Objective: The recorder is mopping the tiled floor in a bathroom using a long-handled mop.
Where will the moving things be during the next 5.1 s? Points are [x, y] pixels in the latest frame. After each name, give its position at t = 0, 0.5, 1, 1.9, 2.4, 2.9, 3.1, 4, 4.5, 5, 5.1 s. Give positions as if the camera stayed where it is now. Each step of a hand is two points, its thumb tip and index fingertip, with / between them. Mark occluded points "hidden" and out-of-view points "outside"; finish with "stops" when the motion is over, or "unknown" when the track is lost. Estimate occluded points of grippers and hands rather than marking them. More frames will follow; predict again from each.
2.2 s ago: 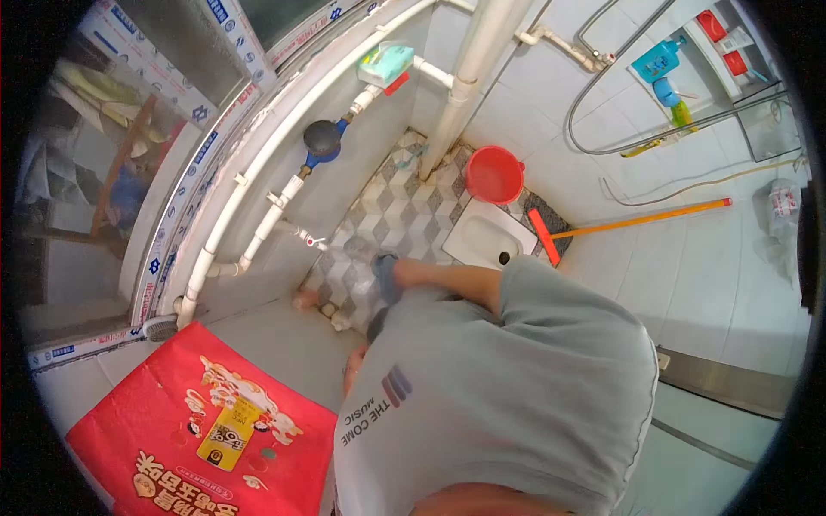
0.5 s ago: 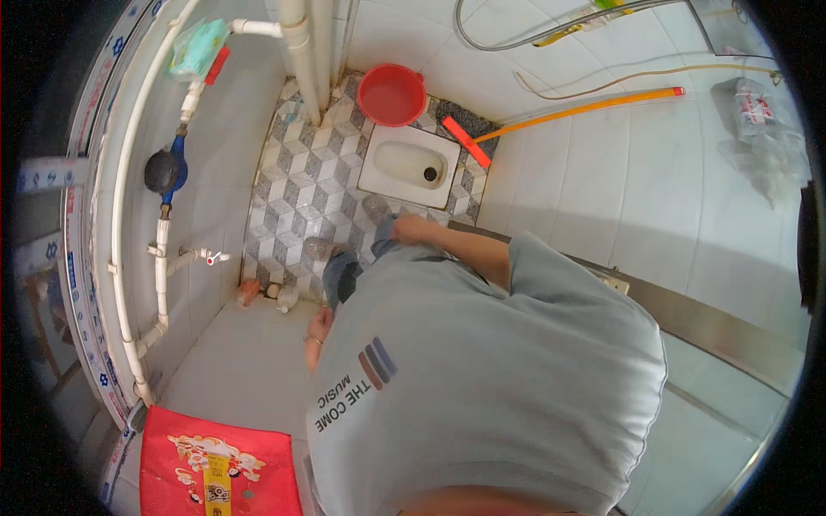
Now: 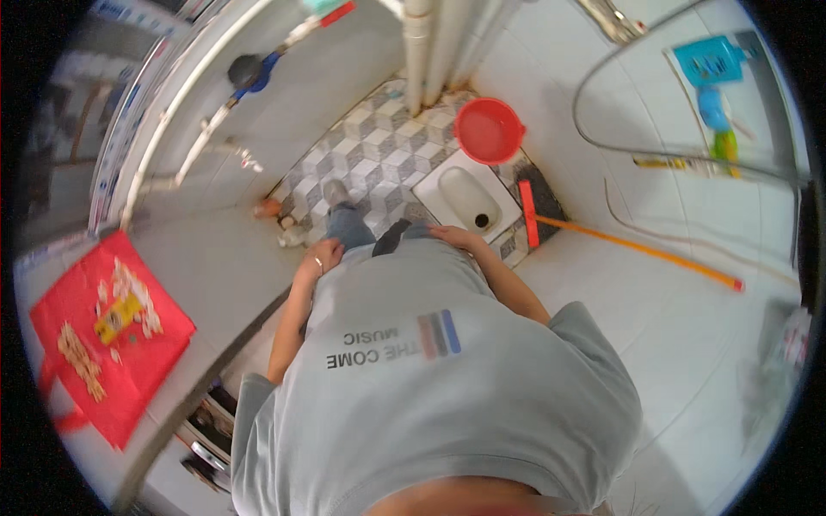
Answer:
long orange-handled mop with grey strands: [613, 240] [613, 240] [613, 240] [628, 243] [624, 244] [629, 257] [588, 252] [459, 157] [375, 131] stops
left hand: [341, 249]/[334, 250] [338, 247]/[334, 250] [323, 224]/[319, 227] [319, 235]/[313, 235] [321, 246]/[315, 248] [314, 267]/[307, 268] [310, 278]/[306, 280] [323, 300]/[321, 303] [339, 314]/[338, 320] [333, 305]/[337, 308] [333, 298]/[336, 302]
right hand: [429, 233]/[425, 230] [423, 225]/[429, 231] [461, 202]/[456, 204] [706, 262]/[703, 279] [700, 252]/[689, 260] [676, 294]/[663, 294] [619, 270]/[611, 279] outside/[521, 185] [273, 159]/[297, 175] [307, 129]/[338, 139] [324, 112]/[353, 122]

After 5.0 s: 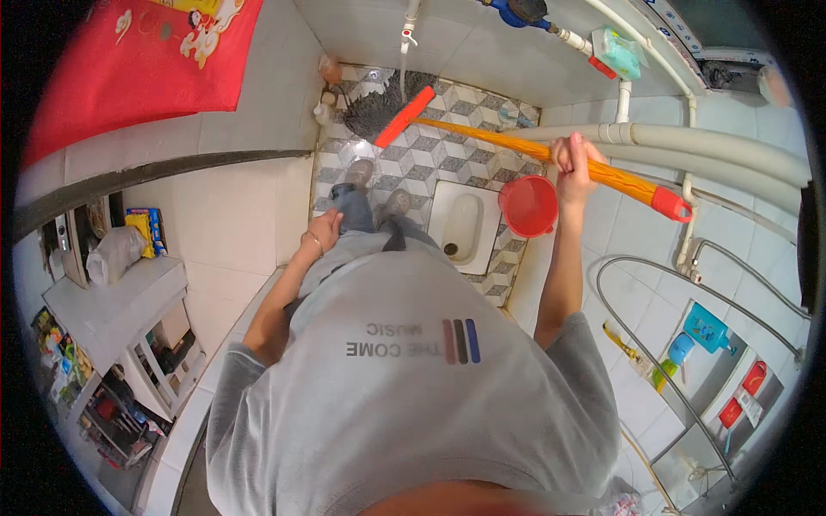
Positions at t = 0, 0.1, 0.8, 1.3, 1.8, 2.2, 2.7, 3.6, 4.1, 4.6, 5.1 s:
long orange-handled mop with grey strands: [510, 142] [513, 142] [510, 65] [516, 78] [515, 89] [524, 93] [530, 89] [534, 96] [510, 71] [519, 67] [518, 78]
left hand: [340, 213]/[336, 218] [347, 209]/[342, 213] [387, 133]/[370, 141] [388, 167]/[370, 174] [399, 159]/[384, 165] [392, 154]/[375, 162] [374, 169]/[360, 177] [388, 166]/[372, 175] [401, 151]/[384, 159] [376, 158]/[366, 168] [378, 163]/[363, 174]
right hand: [573, 133]/[572, 163] [581, 136]/[581, 163] [546, 141]/[553, 161] [566, 129]/[570, 153] [561, 117]/[567, 142] [567, 113]/[571, 139] [561, 108]/[564, 133] [574, 125]/[576, 150] [561, 100]/[569, 127] [555, 92]/[564, 119] [538, 99]/[544, 126]

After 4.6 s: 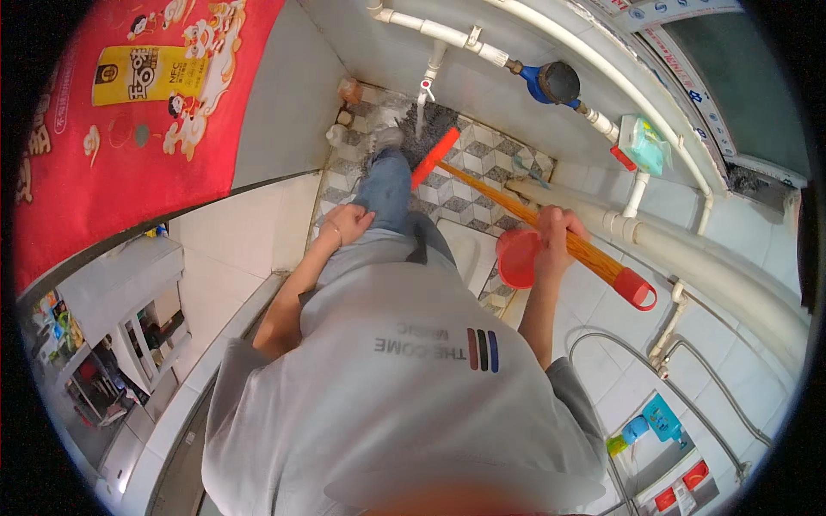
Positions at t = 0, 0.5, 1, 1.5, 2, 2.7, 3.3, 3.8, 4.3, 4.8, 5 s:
long orange-handled mop with grey strands: [514, 206] [508, 216] [512, 257] [524, 259] [522, 257] [501, 246] [495, 235] [494, 235] [502, 241] [494, 231] [498, 229]
left hand: [373, 217]/[362, 223] [373, 222]/[358, 229] [396, 221]/[378, 225] [411, 211]/[393, 212] [400, 215]/[383, 218] [413, 206]/[397, 209] [386, 235]/[362, 238] [367, 235]/[348, 241] [391, 223]/[370, 227] [401, 205]/[380, 208] [388, 214]/[374, 220]
right hand: [555, 208]/[557, 237] [535, 212]/[535, 240] [580, 296]/[569, 315] [585, 296]/[574, 315] [570, 302]/[555, 313] [548, 266]/[545, 287] [537, 254]/[539, 276] [523, 245]/[528, 266] [527, 251]/[529, 271] [530, 239]/[534, 263] [536, 239]/[539, 264]

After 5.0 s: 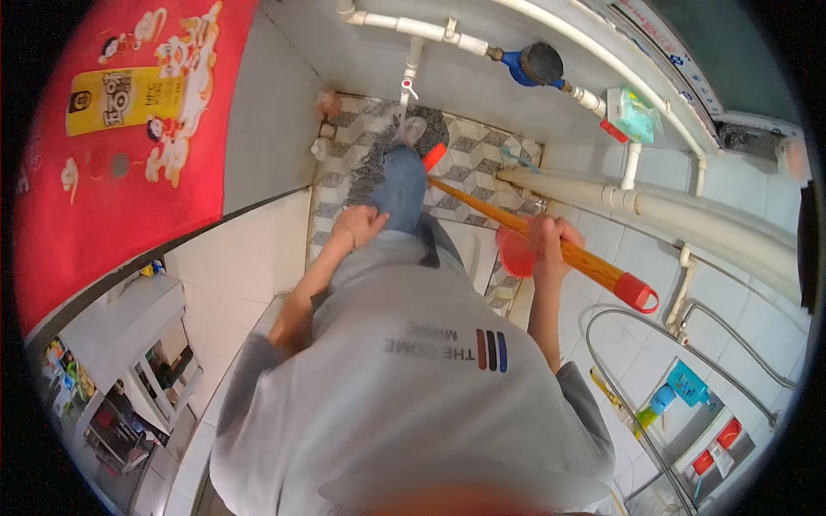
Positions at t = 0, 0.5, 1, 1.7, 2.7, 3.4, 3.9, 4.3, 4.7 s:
long orange-handled mop with grey strands: [503, 217] [474, 215] [478, 196] [484, 237] [533, 176] [272, 249] [251, 246] [237, 248] [248, 238]
left hand: [386, 219]/[372, 226] [363, 247]/[349, 257] [338, 263]/[330, 270] [298, 281]/[294, 285] [359, 293]/[350, 299] [196, 268]/[215, 271] [148, 285]/[168, 284] [149, 280]/[169, 278] [160, 279]/[180, 288]
right hand: [544, 222]/[550, 247] [492, 258]/[496, 235] [488, 187]/[498, 204] unknown

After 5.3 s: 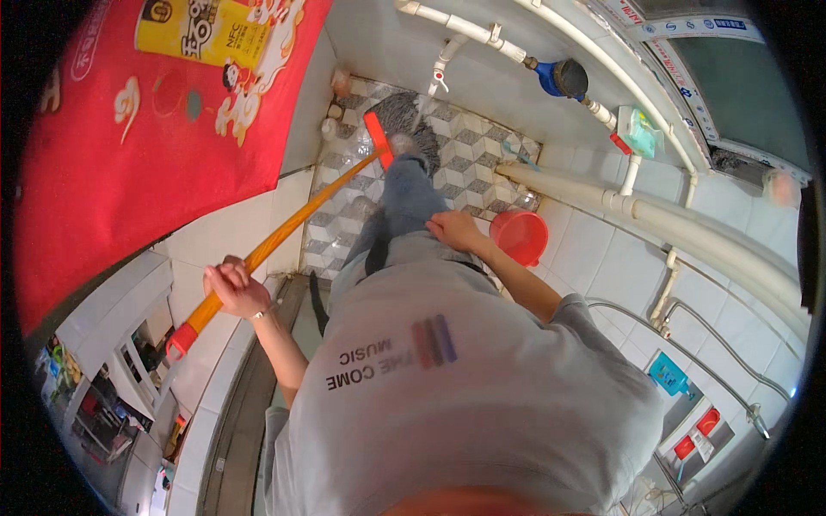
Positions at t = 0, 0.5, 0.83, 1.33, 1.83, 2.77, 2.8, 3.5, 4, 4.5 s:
long orange-handled mop with grey strands: [307, 210] [318, 195] [326, 187] [324, 190] [316, 195] [282, 219] [286, 217] [290, 227] [282, 242] [286, 243]
left hand: [203, 268]/[227, 276] [199, 252]/[222, 255] [206, 240]/[231, 242] [216, 237]/[240, 242] [241, 221]/[265, 221] [220, 251]/[236, 268] [217, 250]/[234, 267] [206, 271]/[224, 282] [202, 275]/[217, 291] [212, 271]/[232, 276]
right hand: [429, 227]/[438, 229] [433, 218]/[441, 221] [444, 219]/[452, 223] [464, 223]/[472, 227] [450, 220]/[458, 225] [394, 177]/[402, 178] [392, 173]/[400, 175] [408, 204]/[416, 206] [388, 194]/[398, 197] [399, 207]/[407, 209]

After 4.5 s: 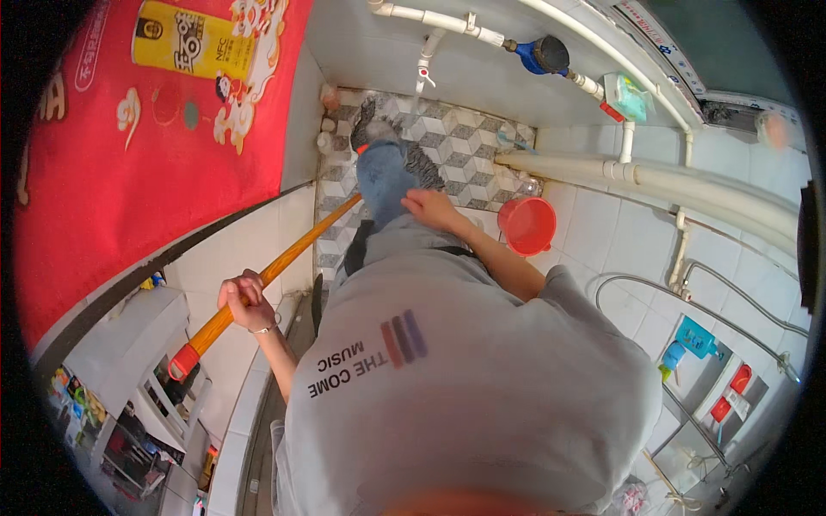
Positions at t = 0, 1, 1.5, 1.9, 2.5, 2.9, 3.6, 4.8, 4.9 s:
long orange-handled mop with grey strands: [297, 249] [325, 227] [342, 222] [381, 183] [514, 159] [529, 117] [610, 149] [541, 167] [545, 167]
left hand: [225, 284]/[246, 288] [242, 267]/[262, 276] [271, 256]/[288, 258] [416, 186]/[400, 145] [383, 267]/[369, 266] [428, 275]/[421, 286] [462, 290]/[461, 296] [464, 277]/[464, 288] [463, 273]/[464, 283]
right hand: [405, 204]/[413, 206] [434, 229]/[439, 231] [452, 238]/[457, 238] [393, 201]/[387, 169] [638, 6]/[648, 84] [542, 87]/[543, 101] [680, 72]/[670, 91] [570, 175]/[583, 168] [568, 177]/[582, 171]

